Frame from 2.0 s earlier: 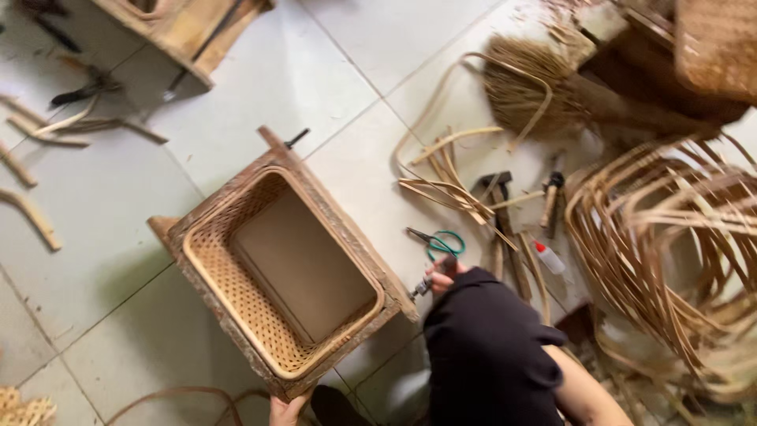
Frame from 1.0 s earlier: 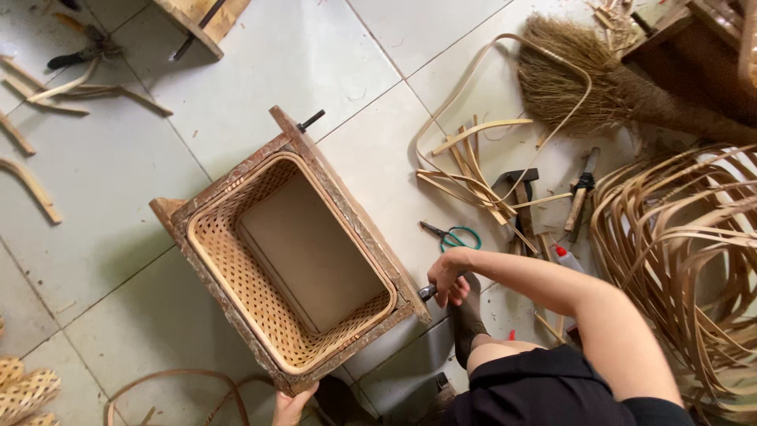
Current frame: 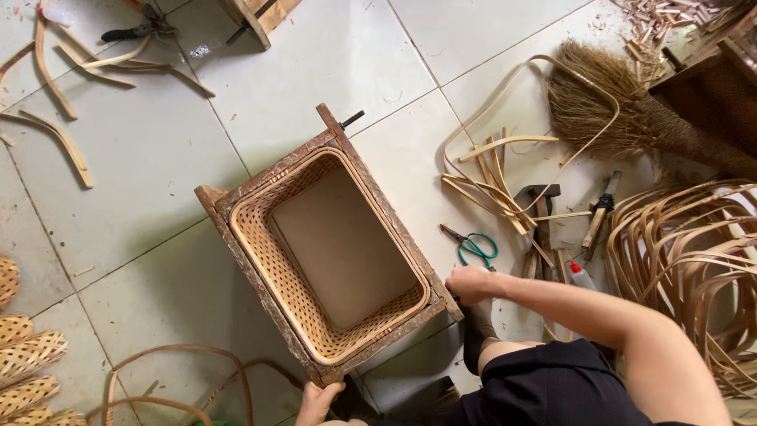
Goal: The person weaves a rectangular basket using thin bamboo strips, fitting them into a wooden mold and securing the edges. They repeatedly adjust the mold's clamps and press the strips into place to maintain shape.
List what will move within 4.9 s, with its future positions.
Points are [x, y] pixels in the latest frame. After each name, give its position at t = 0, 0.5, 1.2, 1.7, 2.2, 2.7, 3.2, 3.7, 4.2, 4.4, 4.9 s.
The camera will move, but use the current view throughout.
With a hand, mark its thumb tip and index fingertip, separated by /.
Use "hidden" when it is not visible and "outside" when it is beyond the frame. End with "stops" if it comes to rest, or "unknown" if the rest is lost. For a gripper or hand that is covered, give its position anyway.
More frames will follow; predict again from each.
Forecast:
wooden clamp mold: [329, 254] [335, 250] [338, 247] [340, 250] [336, 249] [338, 255] [341, 254] [345, 260] [316, 217] stops
metal socket wrench: [467, 284] [469, 286] [481, 282] [497, 226] [371, 108] [374, 125] [384, 122] [432, 238] [411, 182] [471, 237] [449, 261]
left hand: [343, 381]/[346, 371] [336, 380]/[329, 377] [336, 378]/[328, 375] [241, 271]/[227, 254] [231, 182]/[236, 188] [241, 187]/[245, 197] [240, 189]/[244, 200] [297, 300]/[272, 284] [270, 253]/[236, 238] [308, 332]/[300, 314] [320, 334]/[310, 332]
right hand: [464, 297]/[460, 292] [462, 305]/[461, 302] [450, 297]/[445, 287] [496, 255]/[497, 248] [344, 114]/[350, 112] [366, 140]/[374, 142] [358, 122]/[359, 122] [416, 259]/[406, 219] [399, 194]/[395, 178] [466, 247]/[459, 237] [447, 265]/[446, 264]

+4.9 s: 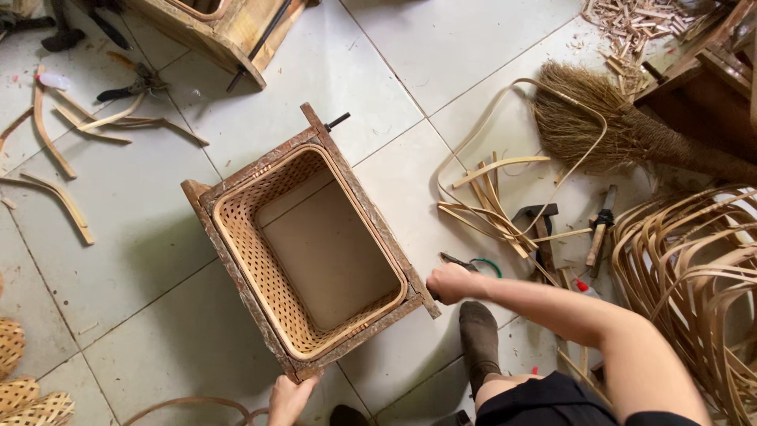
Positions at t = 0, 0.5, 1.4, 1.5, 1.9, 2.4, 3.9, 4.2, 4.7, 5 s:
wooden clamp mold: [310, 251] [311, 247] [311, 247] [310, 248] [303, 254] [303, 254] [315, 243] [316, 242] [318, 240] [322, 238]
metal socket wrench: [442, 288] [443, 283] [452, 287] [451, 289] [454, 294] [453, 293] [424, 316] [428, 318] [418, 338] [448, 279]
left hand: [316, 374]/[307, 371] [321, 373]/[316, 384] [322, 371]/[311, 378] [322, 368]/[307, 367] [318, 372]/[311, 360] [318, 373]/[307, 360] [325, 366]/[309, 376] [329, 361]/[314, 365] [329, 361]/[314, 370] [333, 357]/[323, 359]
right hand: [440, 292]/[440, 291] [451, 309]/[449, 298] [441, 285]/[428, 264] [441, 281]/[433, 274] [441, 286]/[433, 282] [446, 283]/[435, 277] [419, 353]/[398, 356] [420, 356]/[402, 356] [428, 356]/[398, 358] [442, 297]/[437, 253]

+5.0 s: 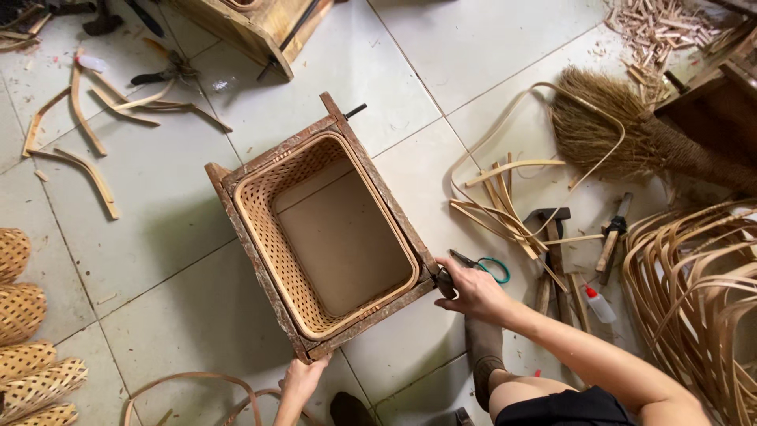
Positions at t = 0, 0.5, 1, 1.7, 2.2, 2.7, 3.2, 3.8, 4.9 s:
wooden clamp mold: [326, 235] [354, 285] [354, 280] [350, 282] [354, 284] [352, 285] [347, 288] [349, 289] [365, 283]
metal socket wrench: [447, 284] [477, 336] [414, 138] [393, 144] [395, 137] [397, 137] [402, 139] [403, 141] [471, 245]
left hand: [328, 355]/[319, 356] [343, 389]/[331, 377] [255, 206]/[256, 215] [254, 224]/[257, 234] [256, 220]/[228, 218] [257, 218]/[225, 216] [256, 223]/[225, 222] [257, 225]/[222, 223] [284, 293]/[294, 288]
right hand: [440, 302]/[437, 257] [476, 358]/[474, 321] [404, 143]/[400, 136] [372, 145]/[373, 145] [385, 154]/[377, 138] [376, 140]/[368, 131] [374, 146]/[371, 135] [374, 145]/[371, 140] [462, 252]/[453, 234]

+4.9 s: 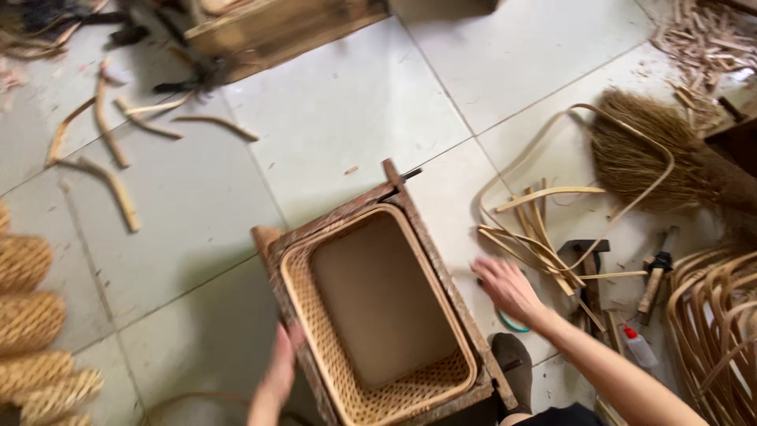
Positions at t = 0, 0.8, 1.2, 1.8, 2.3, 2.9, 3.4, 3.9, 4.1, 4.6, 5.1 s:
wooden clamp mold: [378, 315] [391, 296] [359, 308] [351, 312] [383, 295] stops
metal socket wrench: [494, 282] [513, 274] stops
dark-bladed knife with wooden handle: [589, 302] [589, 302] [589, 302] [595, 322] [597, 277] [318, 265] [312, 270] [329, 269] [347, 263] [361, 173] [465, 289]
left hand: [293, 323]/[304, 316] outside/[338, 409] [320, 400]/[304, 377] [314, 399]/[304, 381] [332, 375]/[333, 358] [329, 382]/[317, 357] [328, 383]/[316, 358] [328, 383]/[319, 358] [329, 381]/[318, 357] stops
right hand: [483, 287]/[474, 266] [504, 386]/[491, 333] [560, 356]/[559, 326] [582, 368]/[615, 345] [623, 331]/[617, 321] [293, 303]/[290, 276] [293, 307]/[296, 285] [311, 302]/[295, 274] [331, 318]/[330, 284] [344, 200]/[333, 194] [451, 328]/[423, 319]

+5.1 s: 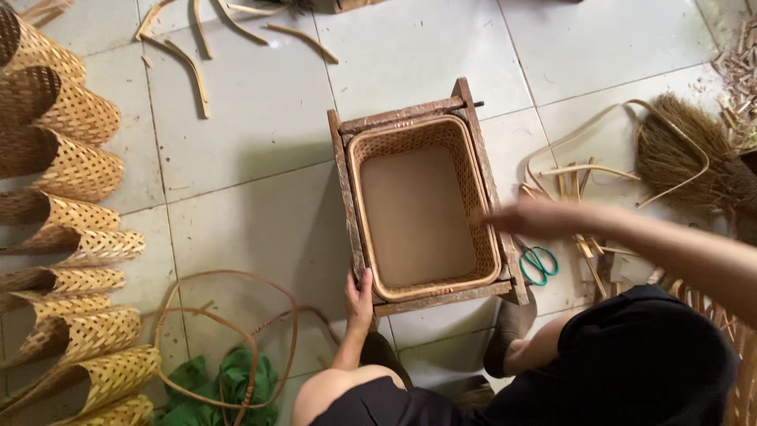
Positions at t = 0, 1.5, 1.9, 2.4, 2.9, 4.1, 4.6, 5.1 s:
dark-bladed knife with wooden handle: [497, 220] [509, 296] [504, 299] [501, 301] [595, 221] [573, 238] stops
left hand: [367, 271]/[356, 257] [366, 275]/[359, 262] [365, 276]/[357, 264] [364, 279]/[357, 266] [390, 284]/[374, 260] [452, 299]/[456, 284] [453, 298]/[456, 285] [457, 296]/[459, 285]
right hand: [492, 226]/[468, 219] [536, 308]/[503, 300] [517, 310]/[509, 297] [523, 307]/[527, 289] [577, 226]/[569, 194] [502, 309]/[517, 264] [502, 305]/[516, 268] [504, 305]/[514, 273]

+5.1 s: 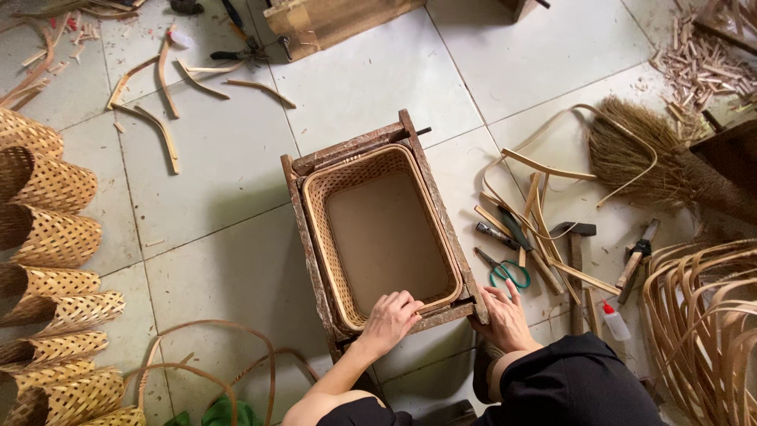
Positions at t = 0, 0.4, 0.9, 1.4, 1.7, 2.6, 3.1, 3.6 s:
rectangular woven bamboo basket: [382, 238] [382, 236] [384, 236] [387, 236] [387, 234] [342, 148] [388, 156] [398, 157]
left hand: [419, 317]/[418, 306] [414, 312]/[414, 294] [339, 279]/[312, 255] [337, 284]/[318, 253] [337, 279]/[313, 249] [282, 256]/[262, 218] [330, 254]/[314, 218] [340, 256]/[321, 214]
right hand: [473, 319]/[478, 286] [469, 322]/[474, 288] [471, 318]/[486, 302] [447, 261]/[457, 222] [451, 254]/[448, 211] [474, 212]/[477, 160] [491, 226]/[486, 184] [482, 289]/[462, 260]

